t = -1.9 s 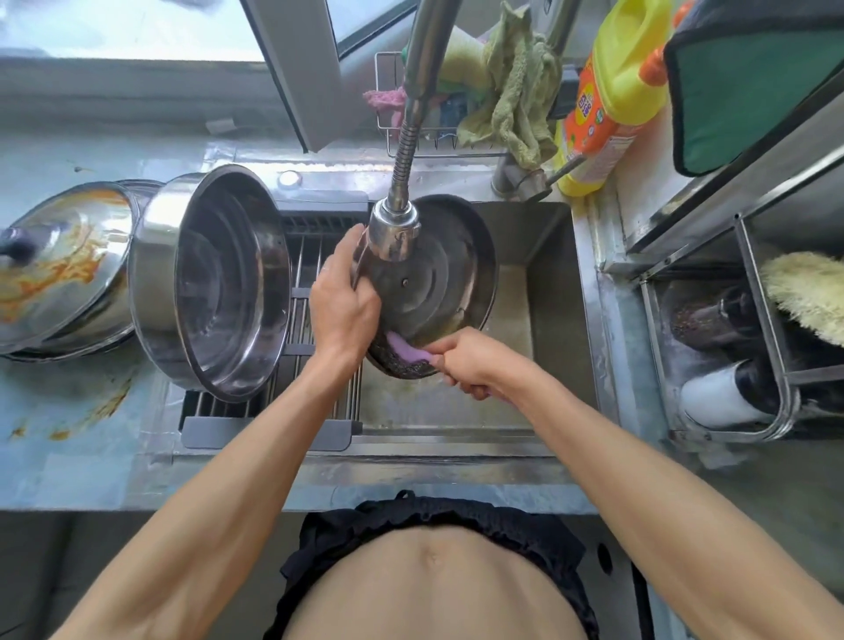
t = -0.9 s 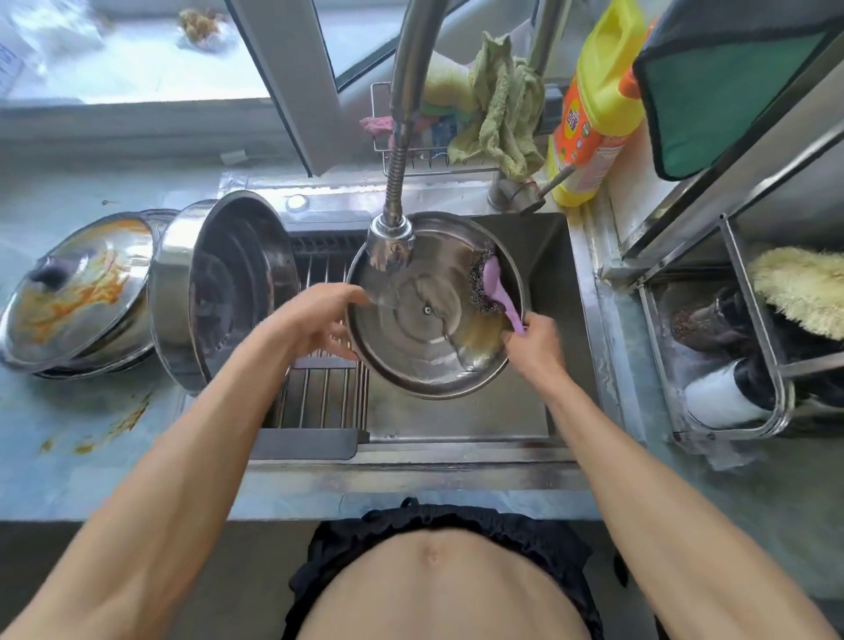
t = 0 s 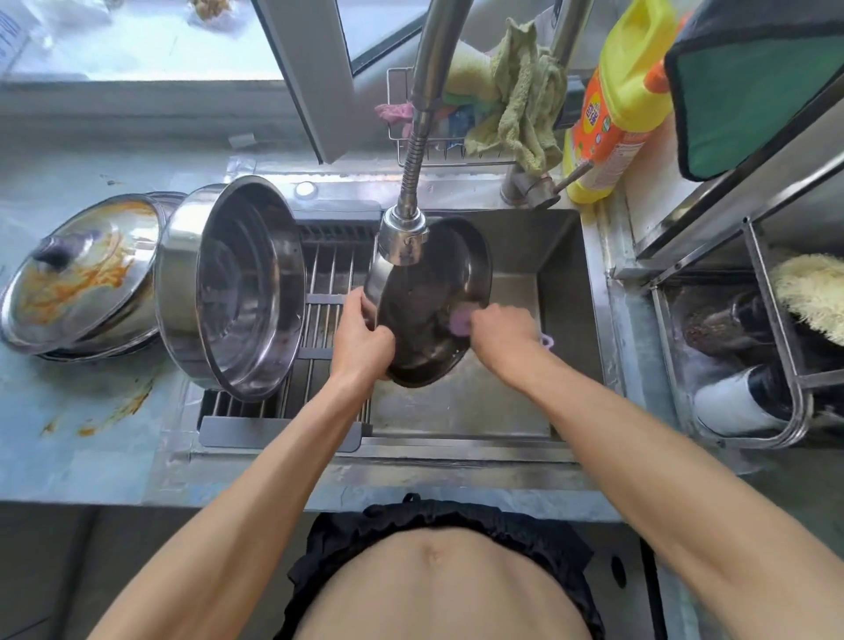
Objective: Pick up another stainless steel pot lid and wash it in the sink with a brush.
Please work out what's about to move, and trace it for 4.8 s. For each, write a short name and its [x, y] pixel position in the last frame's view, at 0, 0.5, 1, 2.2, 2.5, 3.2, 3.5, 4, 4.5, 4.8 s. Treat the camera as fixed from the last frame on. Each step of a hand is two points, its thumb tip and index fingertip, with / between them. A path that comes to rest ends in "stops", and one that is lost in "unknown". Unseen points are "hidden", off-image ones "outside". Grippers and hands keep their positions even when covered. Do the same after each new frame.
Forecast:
stainless steel pot lid with black knob: [427, 301] [415, 280] [420, 283] [443, 283] [425, 288] [415, 265] [417, 278] [426, 291] [428, 287] [407, 304]
purple-handled steel wool brush: [466, 322] [413, 350] [420, 352] [508, 298] [490, 275] [421, 332] [456, 312] [467, 320] [495, 298] [472, 272]
left hand: [377, 335]/[377, 320] [366, 313]/[364, 310] [373, 331]/[370, 314] [402, 333]/[397, 321] [355, 303]/[368, 283] [364, 293]/[360, 304] [372, 298]/[368, 311] [372, 305]/[371, 320] [367, 300]/[354, 299] [351, 278]/[360, 271]
right hand: [486, 328]/[479, 322] [439, 347]/[431, 352] [448, 348]/[447, 348] [503, 340]/[502, 335] [492, 305]/[502, 306] [450, 338]/[440, 336] [478, 324]/[473, 315] [487, 328]/[485, 320] [486, 344]/[488, 343] [491, 305]/[483, 306]

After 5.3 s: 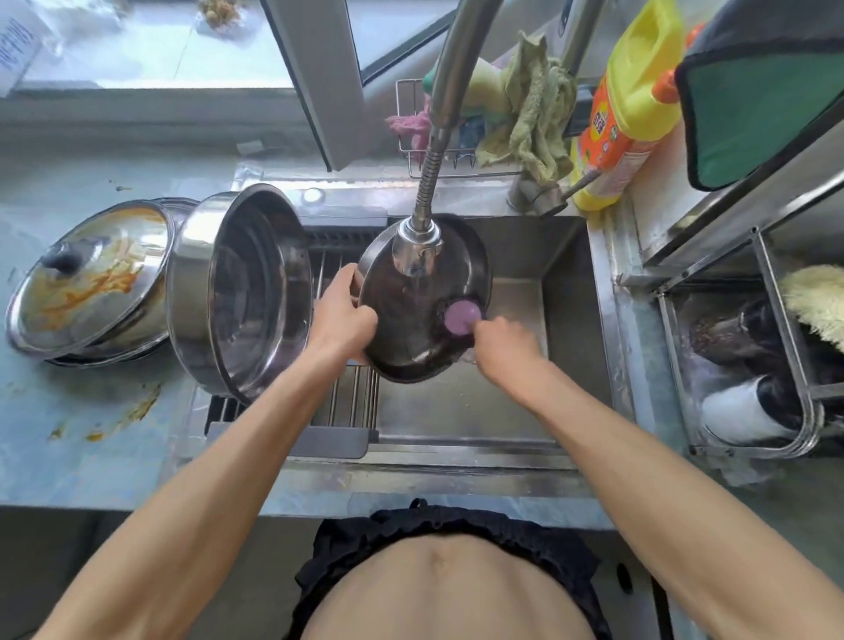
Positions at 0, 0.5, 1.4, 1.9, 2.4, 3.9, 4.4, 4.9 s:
stainless steel pot lid with black knob: [425, 298] [434, 308] [436, 307] [448, 329] [427, 293] [433, 298] [423, 294] [429, 308]
purple-handled steel wool brush: [467, 321] [479, 315] [486, 305] [495, 322] [469, 338] [422, 359] [481, 304] [471, 339]
left hand: [356, 319]/[370, 300] [383, 320]/[380, 323] [389, 314]/[384, 319] [402, 318]/[399, 325] [384, 307]/[382, 308] [379, 341]/[386, 312] [375, 323]/[373, 310] [383, 333]/[379, 321]
right hand: [491, 336]/[480, 323] [502, 331]/[491, 320] [504, 322]/[496, 307] [516, 337]/[505, 326] [486, 357]/[474, 356] [443, 368]/[430, 364] [502, 329]/[495, 312] [494, 347]/[489, 336]

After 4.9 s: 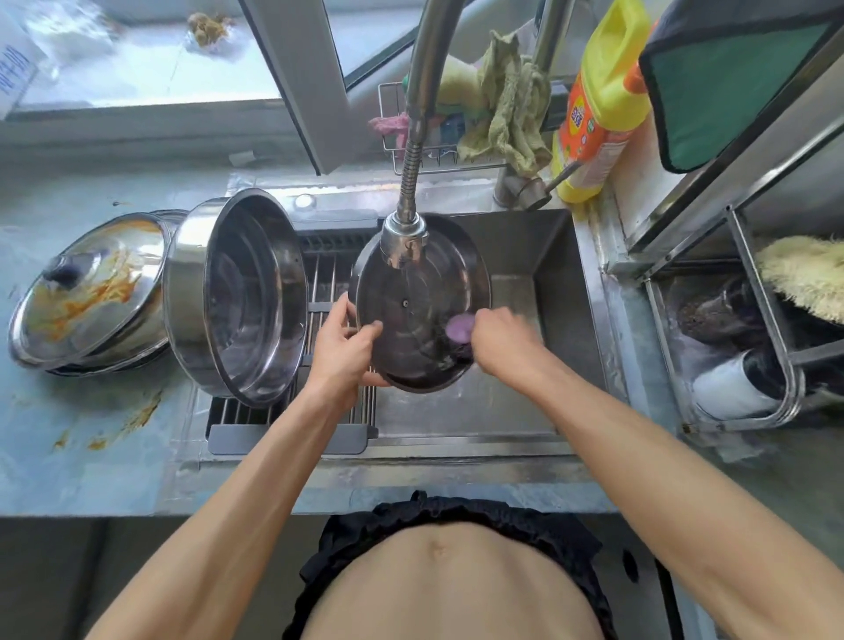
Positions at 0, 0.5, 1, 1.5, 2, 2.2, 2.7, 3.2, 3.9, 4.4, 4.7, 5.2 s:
stainless steel pot lid with black knob: [421, 302] [418, 303] [422, 334] [419, 326] [423, 329] [442, 345] [431, 348] [421, 353] [428, 350] [434, 349] [434, 323] [447, 308]
purple-handled steel wool brush: [464, 331] [404, 349] [462, 355] [444, 337] [461, 324] [462, 320] [437, 328] [434, 347] [429, 344] [446, 323] [430, 356] [414, 330]
left hand: [377, 328]/[373, 317] [375, 310]/[370, 324] [363, 319]/[373, 300] [359, 314]/[375, 310] [360, 300]/[373, 291] [379, 316]/[389, 298] [365, 321]/[376, 307] [370, 329]/[373, 301] [374, 326]/[379, 300] [380, 324]/[383, 305] [366, 314]/[375, 312] [378, 296]/[382, 281]
right hand: [486, 337]/[482, 328] [429, 360]/[409, 352] [498, 360]/[483, 357] [480, 351]/[470, 351] [495, 341]/[475, 341] [490, 337]/[470, 326] [419, 344]/[450, 347] [417, 333]/[410, 342] [415, 337]/[413, 346] [461, 335]/[458, 338] [451, 364]/[453, 373] [439, 339]/[438, 344]

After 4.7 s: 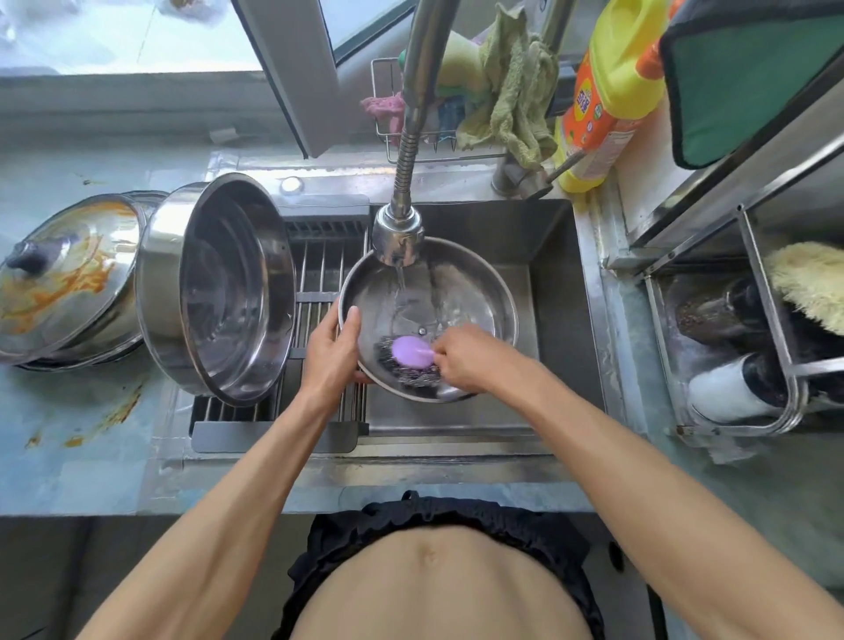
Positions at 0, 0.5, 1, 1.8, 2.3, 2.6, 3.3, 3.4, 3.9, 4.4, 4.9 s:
stainless steel pot lid with black knob: [429, 319] [442, 305] [452, 317] [432, 321] [437, 309] [464, 301] [437, 330] [451, 337] [463, 292] [441, 325] [451, 355]
purple-handled steel wool brush: [423, 354] [407, 326] [435, 285] [398, 339] [503, 295] [534, 282] [498, 331] [522, 321] [548, 267] [493, 338] [449, 290]
left hand: [357, 309]/[366, 307] [370, 291]/[374, 274] [387, 296]/[391, 278] [364, 285]/[377, 287] [370, 308]/[372, 285] [394, 316]/[399, 301] [369, 304]/[382, 306] [382, 317]/[391, 320] [402, 334]/[408, 313] [374, 315]/[398, 280] [400, 322]/[401, 290]
right hand: [445, 362]/[447, 371] [433, 337]/[432, 341] [461, 303]/[454, 297] [419, 339]/[419, 352] [513, 313]/[521, 293] [556, 302]/[563, 297] [511, 356]/[509, 351] [533, 347]/[537, 344] [559, 300]/[542, 292] [496, 362]/[498, 358] [460, 300]/[447, 282]

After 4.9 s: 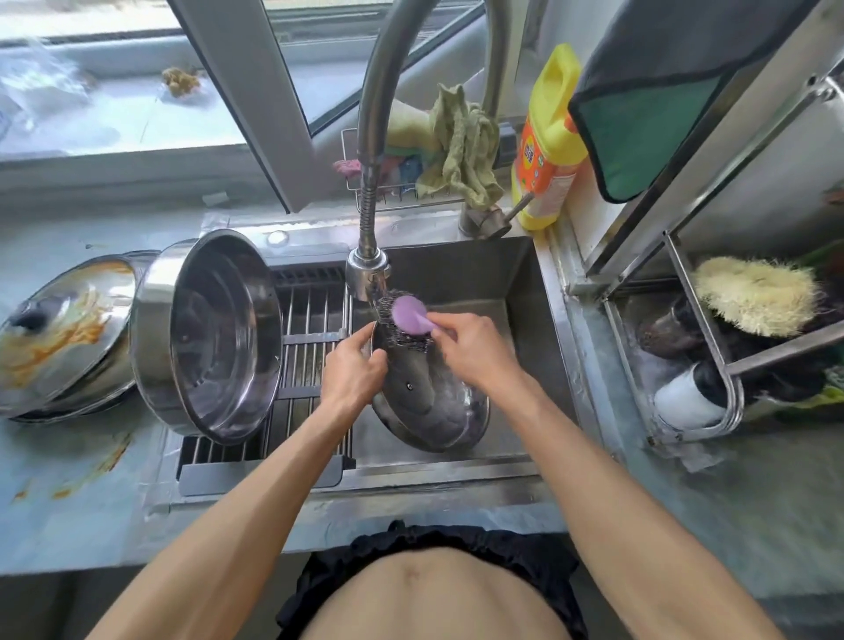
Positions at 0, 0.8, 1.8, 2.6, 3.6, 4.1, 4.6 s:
stainless steel pot lid with black knob: [429, 383] [392, 357] [394, 330] [398, 319] [388, 325] [387, 325] [424, 307]
purple-handled steel wool brush: [421, 321] [440, 307] [414, 375] [490, 369] [433, 385] [481, 343] [530, 300]
left hand: [377, 353]/[378, 324] [324, 356]/[334, 313] [350, 347]/[335, 312] [383, 361]/[355, 339] [344, 336]/[325, 292] [331, 351]/[316, 303] [376, 351]/[369, 320]
right hand: [431, 329]/[419, 314] [463, 323]/[454, 324] [435, 384]/[427, 381] [459, 358]/[463, 380] [447, 389]/[443, 408] [473, 348]/[475, 369] [498, 332]/[515, 325]

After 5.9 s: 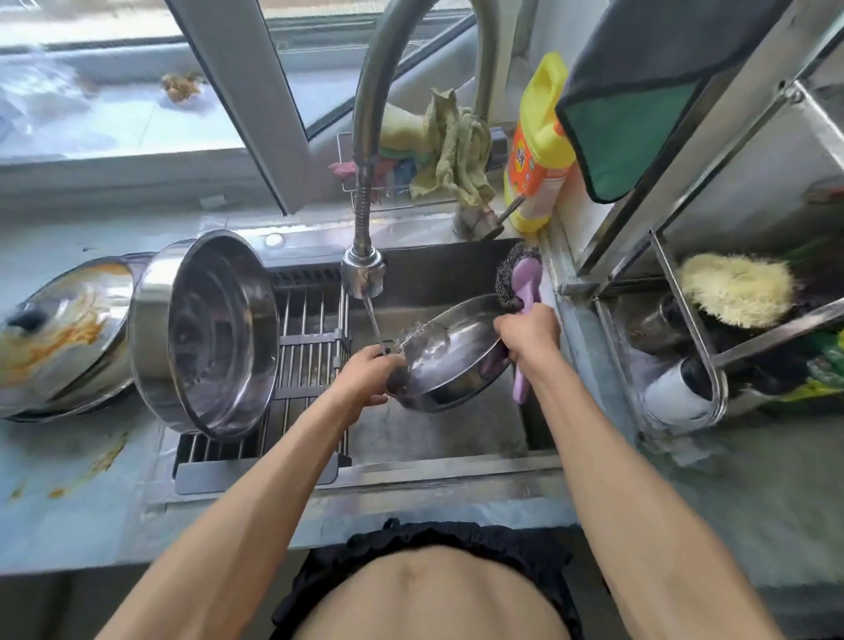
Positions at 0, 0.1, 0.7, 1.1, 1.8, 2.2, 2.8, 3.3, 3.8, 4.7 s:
stainless steel pot lid with black knob: [448, 352] [443, 354] [409, 362] [396, 359] [396, 353] [390, 359] [397, 363] [394, 360] [382, 344] [367, 338]
purple-handled steel wool brush: [525, 293] [522, 296] [494, 330] [458, 328] [451, 312] [453, 327] [442, 315] [454, 324] [476, 323] [462, 317]
left hand: [403, 362]/[406, 359] [426, 360]/[427, 360] [372, 371]/[388, 377] [361, 376]/[376, 382] [347, 323]/[356, 323] [343, 386]/[353, 370] [342, 343]/[350, 347] [328, 363]/[338, 359] [312, 348]/[335, 336] [302, 350]/[321, 337]
right hand: [501, 326]/[507, 322] [495, 324]/[498, 323] [473, 329]/[477, 351] [433, 329]/[445, 345] [422, 344]/[436, 332] [423, 323]/[436, 346] [418, 342]/[431, 337] [430, 321]/[439, 346] [461, 328]/[458, 341] [446, 330]/[446, 338]

